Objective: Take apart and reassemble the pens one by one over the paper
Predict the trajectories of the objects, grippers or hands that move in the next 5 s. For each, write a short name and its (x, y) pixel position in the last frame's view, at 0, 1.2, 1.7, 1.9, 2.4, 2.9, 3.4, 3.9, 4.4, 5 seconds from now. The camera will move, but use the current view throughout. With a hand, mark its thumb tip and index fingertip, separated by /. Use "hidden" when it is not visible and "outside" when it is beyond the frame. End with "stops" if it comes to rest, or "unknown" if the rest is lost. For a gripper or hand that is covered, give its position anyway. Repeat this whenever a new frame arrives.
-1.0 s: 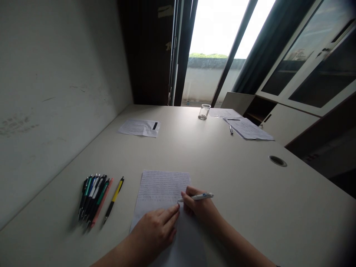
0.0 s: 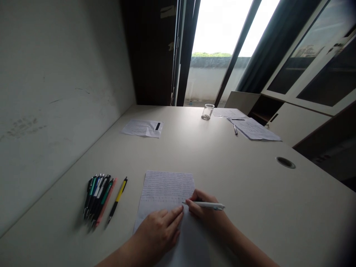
white pen: (204, 205) (204, 204) (203, 205) (203, 205) (203, 204) (203, 204) (209, 200) (217, 189) (210, 189) (210, 191)
right hand: (187, 201)/(194, 207) (187, 201)/(194, 207) (187, 201)/(194, 208) (187, 201)/(194, 207) (187, 200)/(194, 207) (187, 200)/(194, 207) (191, 193)/(196, 201) (206, 182)/(207, 194) (204, 184)/(212, 169) (203, 185)/(211, 169)

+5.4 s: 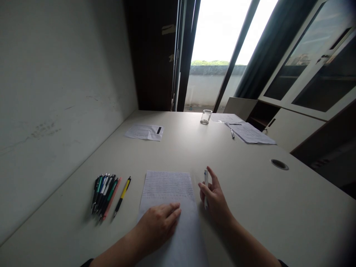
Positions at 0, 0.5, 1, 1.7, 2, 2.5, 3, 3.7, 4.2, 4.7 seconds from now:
white pen: (206, 188) (200, 189) (182, 210) (177, 210) (174, 201) (175, 200) (205, 197) (225, 206) (222, 205) (224, 208)
left hand: (175, 222)/(183, 213) (167, 213)/(173, 213) (161, 206)/(165, 197) (159, 208)/(163, 208) (155, 203)/(158, 203) (154, 202)/(158, 203) (154, 201)/(157, 203) (152, 202)/(156, 203) (124, 185)/(126, 184) (124, 192)/(122, 193)
right hand: (200, 182)/(208, 168) (196, 184)/(193, 177) (182, 215)/(197, 226) (182, 217)/(182, 217) (189, 204)/(187, 202) (191, 202)/(189, 199) (223, 209)/(220, 205) (240, 226)/(228, 221) (241, 227)/(225, 219) (240, 226)/(228, 215)

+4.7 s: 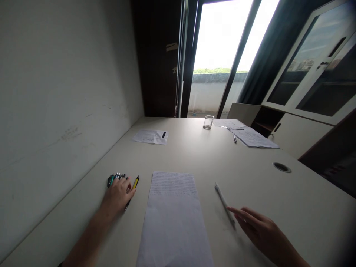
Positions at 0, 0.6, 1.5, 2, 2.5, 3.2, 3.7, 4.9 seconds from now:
yellow and black pen: (132, 191) (150, 198) (178, 224) (197, 205) (198, 202) (197, 201) (187, 206) (161, 207)
left hand: (134, 189)/(132, 190) (153, 194)/(152, 200) (177, 219)/(178, 225) (160, 197)/(161, 205) (160, 198)/(161, 205) (161, 199)/(162, 207) (165, 205)/(165, 211) (167, 213)/(166, 211)
right hand: (239, 219)/(228, 210) (227, 223)/(216, 214) (184, 209)/(184, 197) (205, 191)/(206, 187) (208, 190)/(210, 186) (206, 191)/(208, 186) (197, 196)/(197, 190) (183, 212)/(181, 212)

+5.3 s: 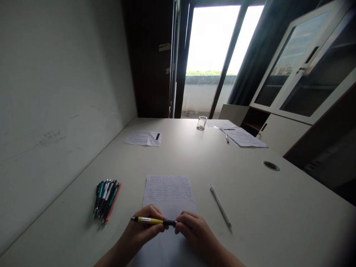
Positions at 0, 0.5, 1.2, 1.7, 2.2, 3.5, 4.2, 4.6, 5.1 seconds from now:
yellow and black pen: (154, 221) (162, 215) (162, 216) (162, 215) (163, 216) (163, 214) (163, 215) (164, 219) (164, 219)
left hand: (162, 226)/(162, 224) (158, 216)/(156, 215) (159, 214)/(157, 220) (158, 213)/(158, 218) (159, 214)/(159, 220) (159, 212)/(159, 218) (161, 218)/(160, 218) (162, 222)/(166, 219) (160, 221)/(165, 219)
right hand: (177, 224)/(176, 234) (183, 216)/(182, 225) (182, 218)/(183, 230) (183, 217)/(181, 223) (183, 218)/(183, 228) (183, 216)/(182, 218) (186, 215)/(184, 223) (180, 221)/(178, 220) (179, 222)/(177, 219)

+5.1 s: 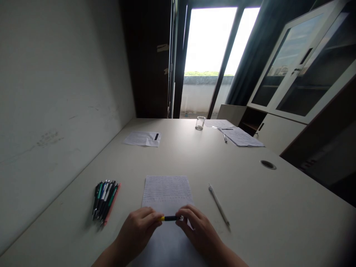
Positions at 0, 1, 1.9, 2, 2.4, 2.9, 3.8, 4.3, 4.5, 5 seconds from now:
yellow and black pen: (163, 218) (165, 223) (165, 220) (165, 220) (165, 218) (147, 198) (143, 197) (149, 204) (150, 205) (147, 202)
silver pen tip cone: hidden hidden (176, 219) (177, 219) (179, 216) (169, 218) (152, 221) (151, 224) stops
left hand: (160, 221)/(164, 219) (162, 225)/(169, 220) (160, 225)/(171, 218) (159, 224)/(172, 217) (153, 223)/(170, 215) (145, 205)/(153, 195) (141, 202)/(149, 192) (145, 209)/(154, 203) (146, 210)/(154, 204) (145, 207)/(156, 198)
right hand: (178, 221)/(176, 218) (174, 226)/(175, 224) (175, 223)/(176, 222) (176, 222)/(176, 221) (178, 218)/(177, 217) (169, 220)/(167, 222) (154, 222)/(155, 219) (160, 200)/(158, 199) (161, 199)/(160, 203) (165, 192)/(166, 196)

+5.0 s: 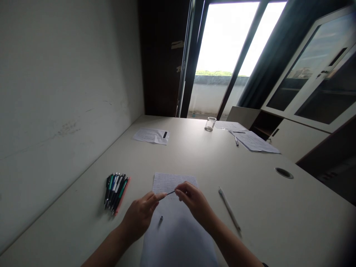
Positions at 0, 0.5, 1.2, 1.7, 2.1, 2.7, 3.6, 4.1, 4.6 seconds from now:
yellow and black pen: (158, 198) (154, 192) (154, 192) (158, 197) (161, 202) (159, 198) (157, 196) (168, 213) (172, 221)
small pen spring: hidden (179, 189) (167, 219) (167, 220) (167, 220) (167, 220) (167, 220) (167, 220) hidden
thin ink refill: (170, 193) (164, 184) (165, 184) (170, 190) (171, 199) (194, 187) (177, 225) stops
left hand: (156, 203)/(167, 195) (152, 197)/(160, 189) (152, 197)/(160, 188) (156, 201)/(165, 193) (159, 206)/(169, 200) (157, 203)/(166, 196) (157, 200)/(159, 200) (164, 214)/(170, 210) (169, 225)/(174, 219)
right hand: (177, 191)/(177, 194) (183, 191)/(183, 194) (168, 224)/(172, 230) (177, 201)/(175, 200) (178, 197)/(177, 200) (206, 189)/(204, 189) (180, 244)/(185, 254) (185, 229)/(181, 224) (184, 225)/(180, 222)

